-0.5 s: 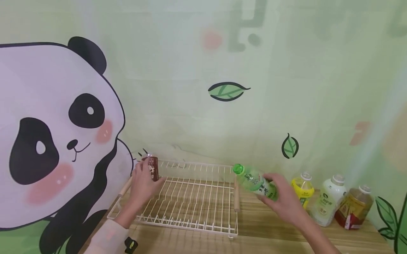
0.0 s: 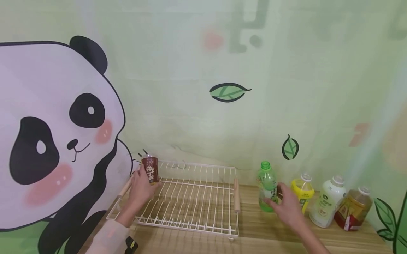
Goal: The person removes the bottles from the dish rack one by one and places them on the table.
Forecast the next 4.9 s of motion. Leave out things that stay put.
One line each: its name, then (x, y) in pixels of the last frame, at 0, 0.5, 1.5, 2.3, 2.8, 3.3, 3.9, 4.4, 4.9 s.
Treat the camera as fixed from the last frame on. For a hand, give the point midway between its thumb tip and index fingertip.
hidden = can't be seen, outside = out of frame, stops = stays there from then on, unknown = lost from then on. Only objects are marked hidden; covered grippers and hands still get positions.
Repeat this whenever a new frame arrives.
green tea bottle: (268, 189) (270, 194) stops
clear bottle with maroon label: (151, 173) (153, 173) (159, 172) (193, 172) (215, 176) (228, 191) (230, 196) (233, 192) (247, 191)
left hand: (153, 169) (153, 170) (159, 172) (190, 172) (208, 175) (220, 186) (224, 191) (218, 182) (203, 199)
right hand: (261, 186) (264, 189) (266, 197) (272, 205) (255, 183) (231, 187) (230, 191) (235, 187) (242, 187)

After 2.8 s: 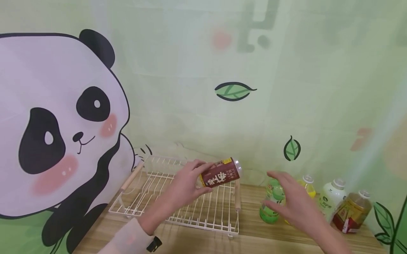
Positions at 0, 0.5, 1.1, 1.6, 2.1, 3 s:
clear bottle with maroon label: (218, 174) (231, 189) (233, 194) (236, 190) (249, 190) (252, 201)
left hand: (210, 173) (222, 184) (226, 189) (221, 180) (204, 196) (199, 217)
right hand: (257, 183) (233, 186) (232, 189) (236, 186) (243, 186) (246, 195)

